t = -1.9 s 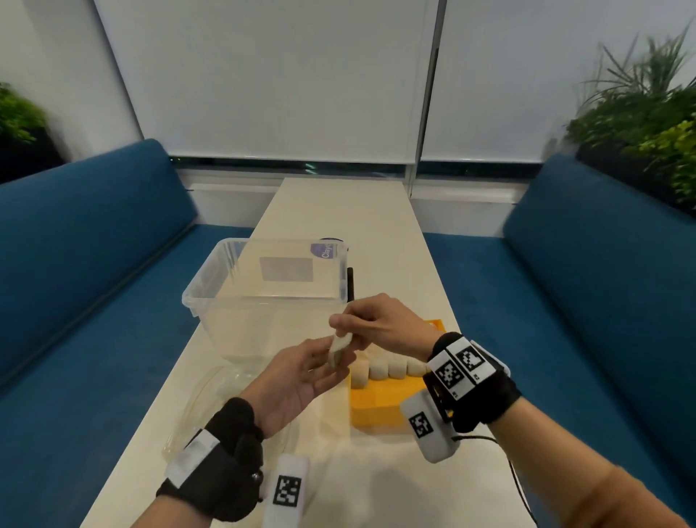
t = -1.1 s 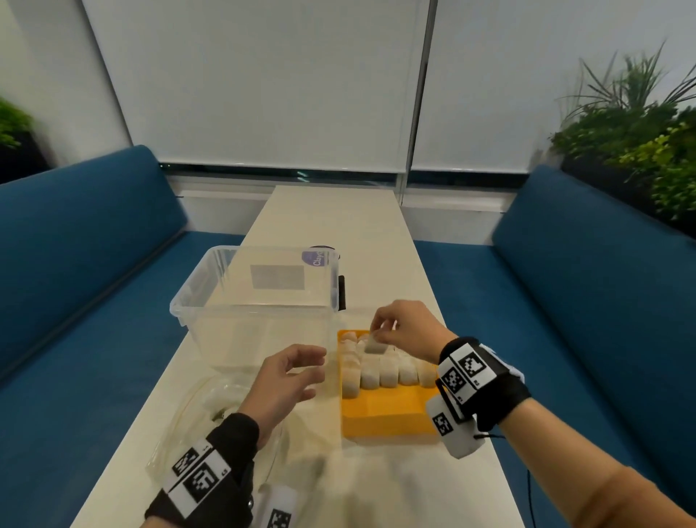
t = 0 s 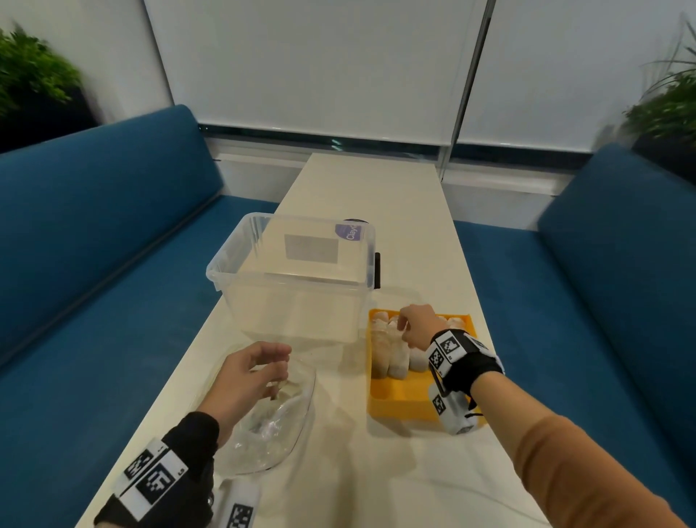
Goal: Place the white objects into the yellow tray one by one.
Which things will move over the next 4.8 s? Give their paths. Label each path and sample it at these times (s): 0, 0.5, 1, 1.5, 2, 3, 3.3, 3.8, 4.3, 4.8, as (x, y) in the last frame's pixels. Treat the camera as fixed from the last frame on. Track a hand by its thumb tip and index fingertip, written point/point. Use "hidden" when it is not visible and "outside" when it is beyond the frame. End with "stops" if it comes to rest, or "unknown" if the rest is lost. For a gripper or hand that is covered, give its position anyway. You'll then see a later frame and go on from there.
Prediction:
clear plastic bag of white pouches: (270, 419) (255, 424) (250, 423) (273, 416) (277, 426) (258, 429) (220, 399) stops
small white pouch: hidden hidden hidden hidden hidden hidden hidden (218, 386) (265, 348) (324, 344)
left hand: (282, 364)/(291, 351) (230, 398)/(237, 381) (213, 438)/(234, 385) (280, 413)/(281, 379) (275, 413)/(271, 394) (242, 380)/(247, 390) (223, 362)/(236, 369) (230, 351)/(255, 364) (271, 368)/(278, 355) (325, 353)/(325, 348)
right hand: (411, 329)/(401, 328) (280, 388)/(281, 373) (285, 439)/(306, 365) (288, 421)/(306, 396) (306, 444)/(309, 403) (299, 442)/(311, 398) (271, 376)/(278, 355) (258, 380)/(250, 373) (290, 356)/(290, 351) (336, 318)/(336, 307)

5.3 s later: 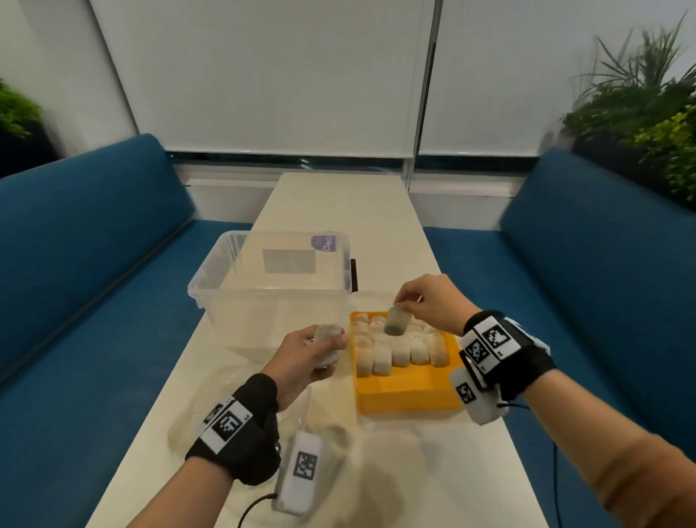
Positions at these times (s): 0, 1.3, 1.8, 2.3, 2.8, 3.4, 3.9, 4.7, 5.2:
small white pouch: (397, 320) (401, 361) stops
small white pouch: hidden (356, 341) (377, 331) (392, 325) (387, 316) (424, 370) (421, 358) stops
small white pouch: hidden (340, 356) (351, 358) (359, 348) (349, 329) (349, 356) (343, 361) (383, 317) (395, 320)
left hand: (348, 337)/(346, 331) (337, 309)/(364, 335) (371, 339)/(375, 331) (382, 329)/(381, 325) (383, 329)/(381, 316) (365, 332)/(366, 328) (357, 334)/(360, 334) (389, 315)/(392, 315) (392, 335)/(388, 323)
right hand: (402, 301)/(396, 303) (365, 317)/(362, 314) (394, 313)/(388, 316) (398, 299)/(388, 297) (398, 300)/(391, 295) (421, 350)/(417, 353) (424, 330)/(416, 332) (390, 307)/(393, 314) (401, 299)/(397, 299)

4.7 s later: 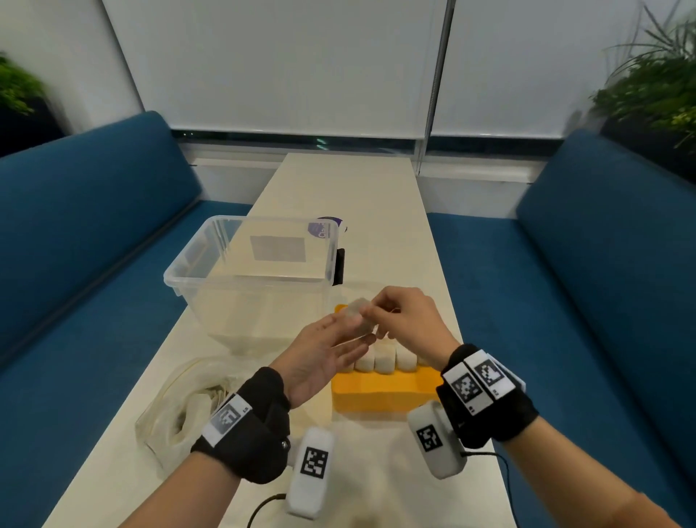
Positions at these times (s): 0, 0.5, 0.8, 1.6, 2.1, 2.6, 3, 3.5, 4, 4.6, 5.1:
clear plastic bag of white pouches: (183, 408) (183, 408) (183, 408) (183, 408) (183, 408) (209, 432) (214, 425) (226, 422) (218, 428) (227, 427) (190, 423)
small white pouch: (357, 316) (369, 319) (388, 314) (426, 354) stops
left hand: (359, 314)/(368, 313) (363, 336)/(362, 322) (361, 333)/(363, 317) (311, 346)/(316, 339) (254, 353)/(263, 347) (183, 435)/(194, 395) (184, 423)/(195, 387) (239, 413)/(217, 370) (201, 390)/(208, 390) (217, 415)/(229, 393) (168, 346)/(186, 359)
right hand: (364, 305)/(368, 313) (374, 298)/(371, 297) (386, 296)/(382, 295) (426, 318)/(420, 330) (399, 301)/(396, 302) (223, 419)/(240, 391) (261, 440)/(263, 375) (259, 442)/(263, 379) (256, 442)/(266, 380) (260, 447)/(263, 385) (216, 377)/(221, 338)

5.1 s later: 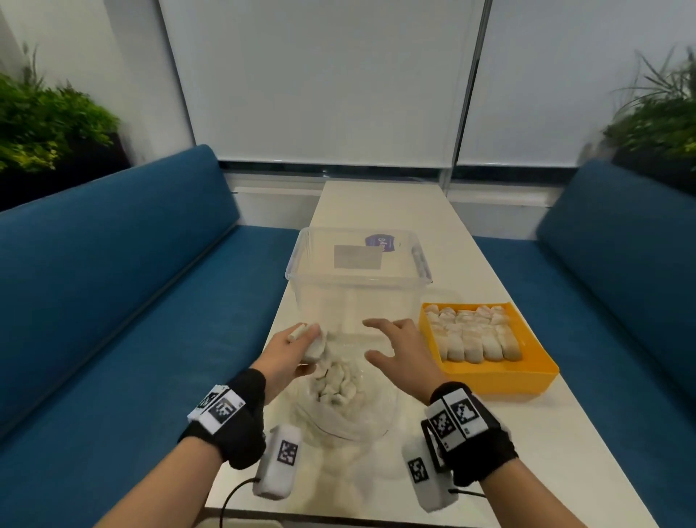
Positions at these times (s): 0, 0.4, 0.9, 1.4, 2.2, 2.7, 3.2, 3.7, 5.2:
small white pouch: hidden (340, 318) (348, 314) (361, 313) (367, 307) (419, 288) (507, 283) (528, 352) (524, 349)
left hand: (318, 325)/(327, 338) (324, 311)/(343, 325) (328, 319)/(344, 328) (325, 299)/(356, 320) (370, 323)/(369, 319) (401, 293)/(407, 300) (461, 302)/(450, 302) (464, 311)/(456, 309) (486, 293)/(481, 289)
right hand: (367, 349)/(363, 318) (337, 325)/(340, 312) (359, 305)/(357, 303) (368, 293)/(360, 294) (374, 279)/(371, 283) (428, 272)/(420, 271) (504, 269)/(499, 270) (522, 337)/(518, 338) (512, 270)/(499, 269)

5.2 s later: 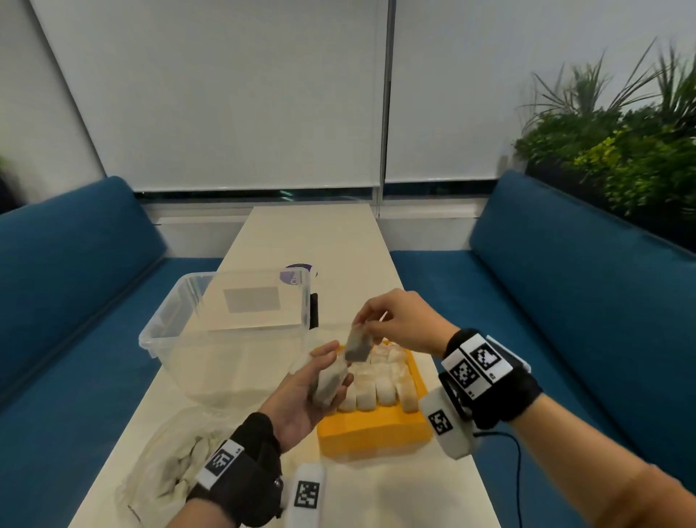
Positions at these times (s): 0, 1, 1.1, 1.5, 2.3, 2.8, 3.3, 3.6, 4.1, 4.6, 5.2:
small white pouch: (358, 342) (352, 336) (350, 338) (385, 355) (386, 396) stops
small white pouch: hidden hidden hidden hidden (276, 391) (302, 385) (304, 390) (302, 398) (321, 355) (339, 354) (367, 409)
left hand: (336, 352)/(342, 343) (358, 355)/(355, 354) (355, 358)/(352, 355) (340, 380)/(342, 369) (312, 392)/(315, 384) (298, 351)/(331, 370) (283, 349)/(341, 377) (286, 350)/(339, 374) (322, 374)/(327, 371) (324, 371)/(328, 371) (313, 370)/(318, 375)
right hand: (364, 323)/(353, 322) (355, 311)/(349, 310) (355, 314)/(351, 313) (389, 336)/(383, 339) (387, 367)/(383, 373) (351, 350)/(347, 353) (310, 372)/(308, 375) (295, 382)/(297, 382) (329, 335)/(327, 338) (344, 333)/(339, 332) (369, 392)/(366, 392)

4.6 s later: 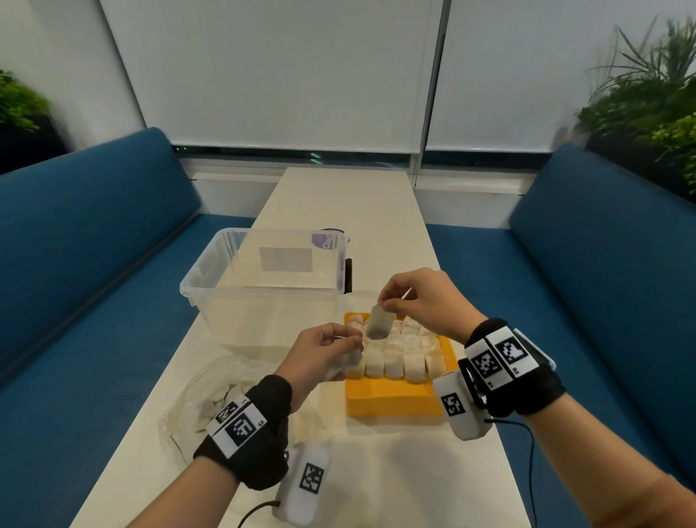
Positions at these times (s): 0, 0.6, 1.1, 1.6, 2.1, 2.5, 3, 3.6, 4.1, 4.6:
small white pouch: (380, 321) (397, 378) (394, 370) stops
small white pouch: hidden (332, 368) (336, 370) (369, 361) (386, 334) (383, 303) (396, 325) (376, 370) stops
small white pouch: hidden hidden hidden hidden (354, 344) (352, 319) (345, 339) (331, 345) (344, 340) (360, 317)
left hand: (360, 336)/(363, 336) (348, 333)/(352, 339) (341, 333)/(355, 346) (362, 325)/(385, 339) (369, 338)/(372, 327) (373, 321)/(372, 303) (347, 344)/(357, 325) (333, 345)/(332, 332) (344, 335)/(341, 320) (349, 313)/(355, 309)
right hand: (383, 300)/(378, 299) (399, 361)/(395, 361) (388, 328)/(383, 326) (378, 346)/(375, 345) (392, 301)/(382, 299) (389, 280)/(385, 276) (404, 312)/(398, 311) (378, 347)/(375, 347) (353, 308)/(355, 330) (370, 301)/(366, 300)

